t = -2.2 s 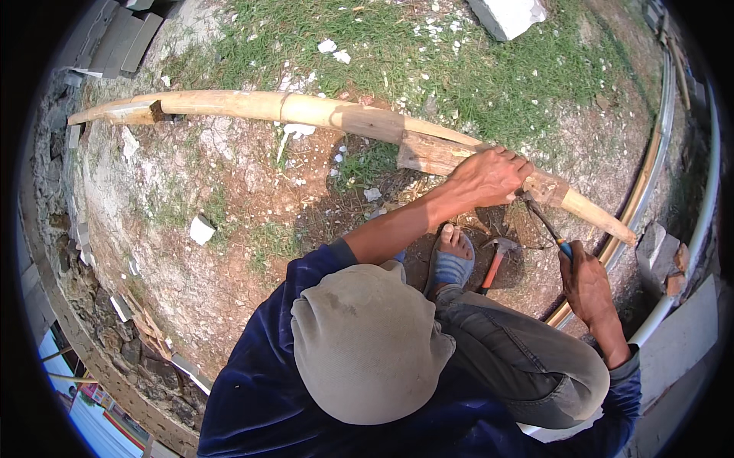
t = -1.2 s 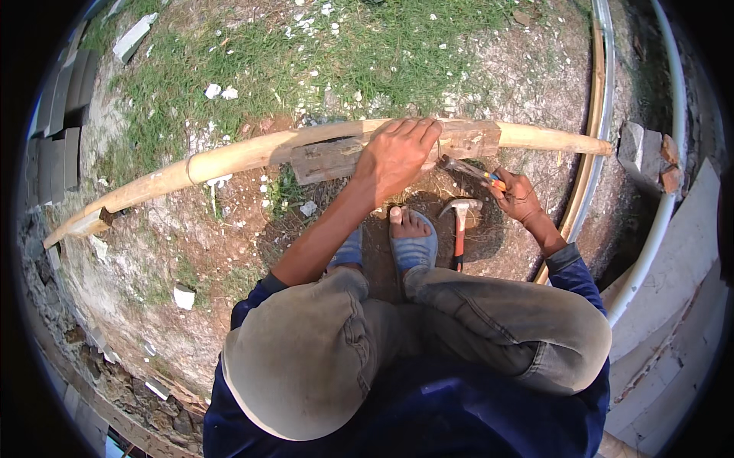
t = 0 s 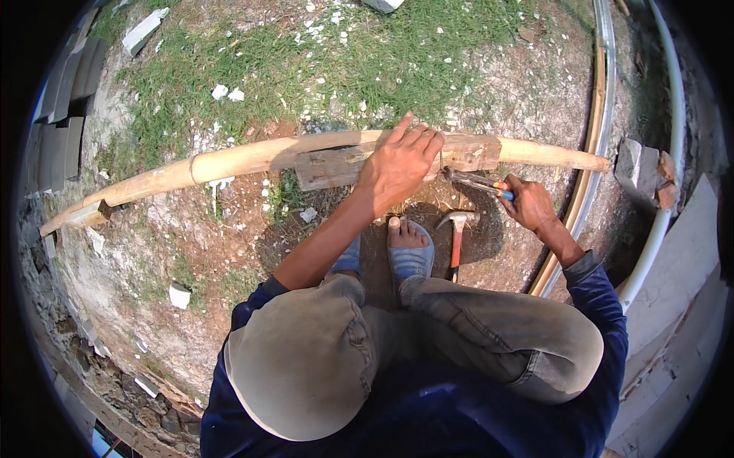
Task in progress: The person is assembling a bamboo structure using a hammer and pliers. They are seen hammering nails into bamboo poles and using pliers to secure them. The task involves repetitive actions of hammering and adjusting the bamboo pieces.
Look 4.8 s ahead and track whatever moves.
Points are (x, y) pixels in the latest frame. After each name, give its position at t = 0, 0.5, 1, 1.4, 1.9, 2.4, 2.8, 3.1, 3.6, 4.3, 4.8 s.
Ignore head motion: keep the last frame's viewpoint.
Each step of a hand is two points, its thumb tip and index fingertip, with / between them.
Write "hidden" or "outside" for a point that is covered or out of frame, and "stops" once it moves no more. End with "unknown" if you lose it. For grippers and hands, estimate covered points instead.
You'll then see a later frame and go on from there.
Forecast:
pliers with blue and orange handles: (482, 184) (483, 204) (474, 221) (485, 188) (481, 198) (492, 191) (480, 212) (495, 184) (493, 198) (481, 189) (491, 199)
long bamboo pole with wood blocks attached: (289, 152) (289, 152) (292, 152) (288, 152) (288, 150) (259, 150) (262, 144) (261, 141) (261, 144) (267, 157) (278, 153)
left hand: (424, 172)/(438, 135) (421, 164)/(437, 133) (426, 173)/(441, 134) (426, 175)/(436, 132) (425, 173)/(437, 132) (436, 153)/(443, 126) (440, 149)/(440, 137) (445, 149)/(442, 138) (440, 158)/(441, 138) (431, 180)/(437, 130) (416, 172)/(440, 113)
right hand: (499, 200)/(510, 193) (499, 233)/(511, 212) (477, 251)/(487, 256) (519, 209)/(528, 197) (493, 225)/(510, 229) (524, 210)/(530, 197) (502, 228)/(510, 243) (530, 201)/(534, 182) (518, 214)/(527, 200) (503, 219)/(515, 206) (500, 226)/(513, 210)

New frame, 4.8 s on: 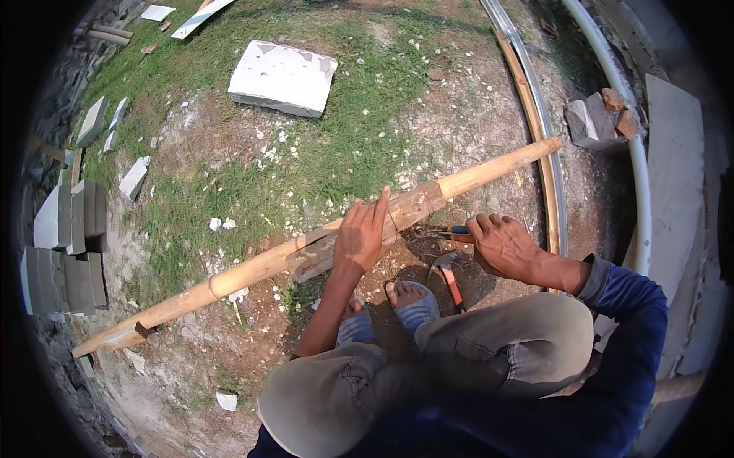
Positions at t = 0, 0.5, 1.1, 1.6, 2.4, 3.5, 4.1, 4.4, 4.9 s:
pliers with blue and orange handles: (450, 232) (498, 238) (467, 256) hidden hidden hidden (569, 220) (621, 204) (548, 213)
long bamboo pole with wood blocks attached: (275, 260) (277, 258) (246, 266) (233, 270) (221, 274) (254, 264) (278, 255) (273, 255) (343, 296)
small tangle of scrap wire: hidden hidden hidden hidden hidden hidden hidden (635, 174) (527, 105)
left hand: (390, 239)/(384, 185) (389, 234)/(389, 190) (381, 233)/(359, 182) (351, 230)/(344, 214) (359, 215)/(350, 206) (356, 240)/(337, 215) (354, 242)/(337, 214) (342, 257)/(337, 213) (531, 176)/(565, 94)
right hand: (473, 251)/(479, 232) (509, 263)/(516, 253) (420, 205)/(417, 162) (415, 204)/(415, 172) (432, 197)/(440, 169) (494, 225)/(487, 216) (549, 235)/(561, 217) (587, 220)/(598, 206) (507, 248)/(501, 213)

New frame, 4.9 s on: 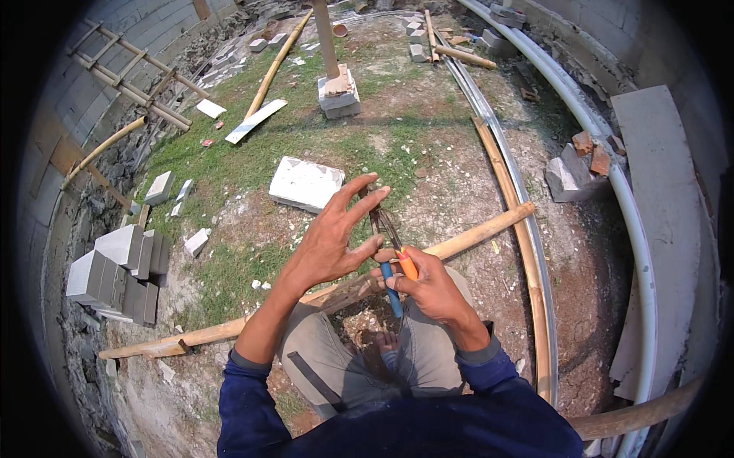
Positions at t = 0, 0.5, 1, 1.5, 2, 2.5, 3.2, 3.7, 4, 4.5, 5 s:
pliers with blue and orange handles: (390, 250) (366, 263) (362, 287) (419, 240) (455, 225) (467, 285) (471, 317) stops
long bamboo pole with wood blocks attached: (304, 307) (304, 307) (304, 307) (304, 307) (314, 304) (292, 313) (291, 324) stops
small tangle of scrap wire: (372, 197) (320, 222) (302, 194) hidden hidden hidden hidden hidden hidden hidden hidden
left hand: (378, 233)/(381, 185) (326, 228)/(333, 210) (293, 195)/(295, 181) (315, 301)/(300, 260) (317, 321)/(318, 292) (325, 321)/(317, 289) (302, 350)/(308, 337) (322, 374)/(304, 356) (298, 433)/(305, 434) (224, 452)/(224, 445) (141, 298)/(148, 298)
right hand: (389, 278)/(382, 258) (390, 302)/(378, 283) (399, 325)/(387, 310) (417, 282)/(425, 262) (461, 267)/(464, 254) (483, 321)/(489, 318) (444, 315)/(457, 303) (413, 321)/(404, 329) (446, 375)/(445, 383) (448, 365)/(449, 367) outside

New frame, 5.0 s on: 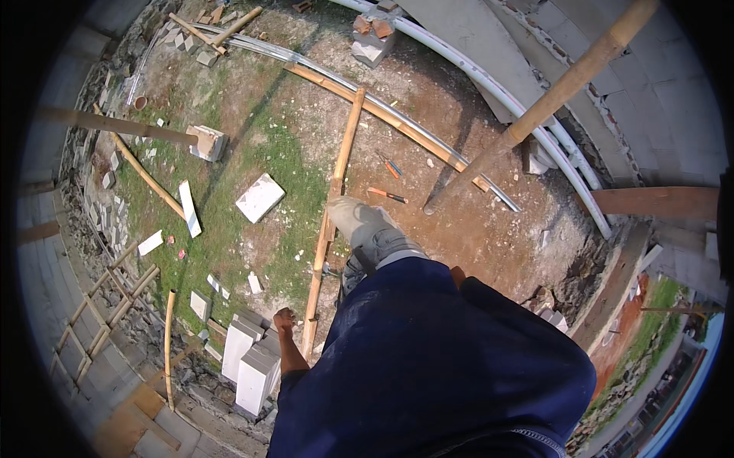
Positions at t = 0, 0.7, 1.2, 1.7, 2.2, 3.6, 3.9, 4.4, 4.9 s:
coil of thin tie wire: hidden hidden hidden hidden hidden (163, 57) (163, 57) (158, 62) (105, 66)
left hand: (292, 306)/(291, 305) (332, 265)/(336, 267) (342, 170)/(346, 172) (268, 147)/(268, 147) (208, 104)/(211, 107) (147, 59)/(147, 67) (146, 51)/(144, 60) (145, 50)/(145, 59) (116, 63)/(115, 70)
right hand: (443, 275)/(443, 278) (428, 156)/(431, 161) (413, 67)/(411, 69) (352, 79)/(355, 79) (288, 44)/(292, 45) (170, 55)/(175, 53) (168, 64)/(173, 59) (163, 70)/(165, 69) (112, 67)/(113, 68)

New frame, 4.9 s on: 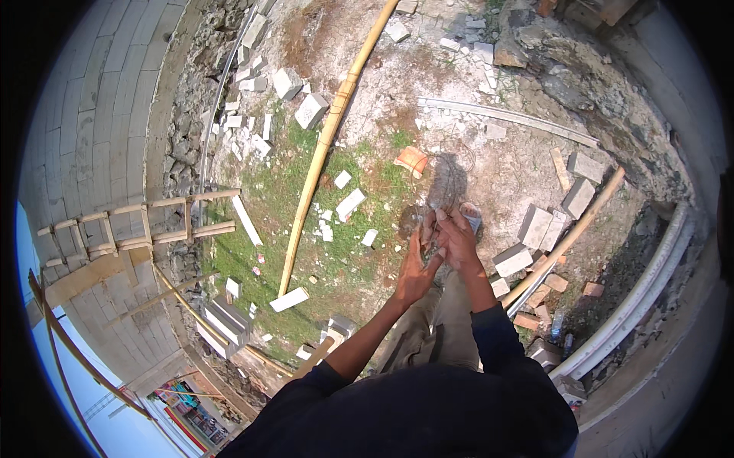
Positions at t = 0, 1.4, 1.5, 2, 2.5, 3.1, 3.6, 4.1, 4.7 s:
coil of thin tie wire: (439, 206) outside outside outside outside outside outside outside outside
left hand: (439, 249)/(425, 228) outside/(330, 453) outside/(337, 457) outside (322, 457)/outside outside outside outside outside
right hand: (443, 210)/(437, 211) (272, 438)/(273, 427) (284, 450)/(282, 440) (298, 456)/(307, 451) outside (285, 456)/(291, 457) (290, 454)/(295, 453) (289, 452)/(292, 452) (273, 449)/(272, 447)

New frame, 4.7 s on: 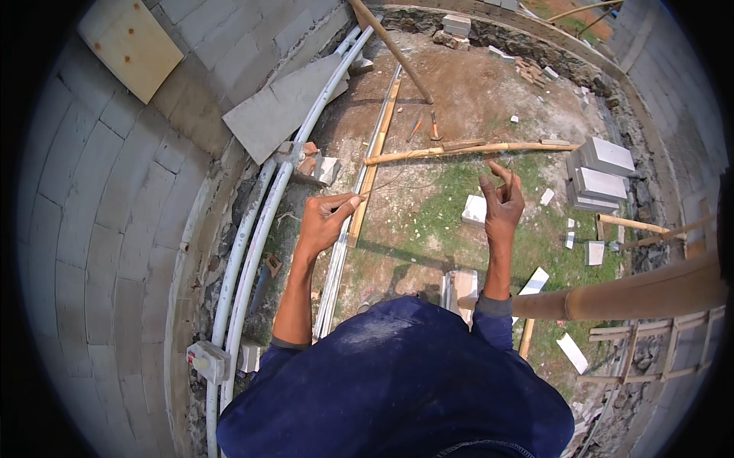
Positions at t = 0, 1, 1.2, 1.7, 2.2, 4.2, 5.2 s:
coil of thin tie wire: (442, 172) (412, 178) (411, 186) (417, 150) (451, 144) (372, 130) (418, 58)
left hand: (359, 201)/(360, 197) (403, 169)/(397, 163) (398, 154)/(399, 160) (407, 157)/(410, 162) (398, 154)/(406, 153) (341, 106)/(352, 102) (368, 33)/(376, 29)
right hand: (488, 180)/(491, 173) (405, 190)/(402, 181) (421, 180)/(418, 166) (413, 168)/(412, 157) (473, 139)/(463, 142) (393, 157)/(388, 164) (458, 80)/(464, 87)

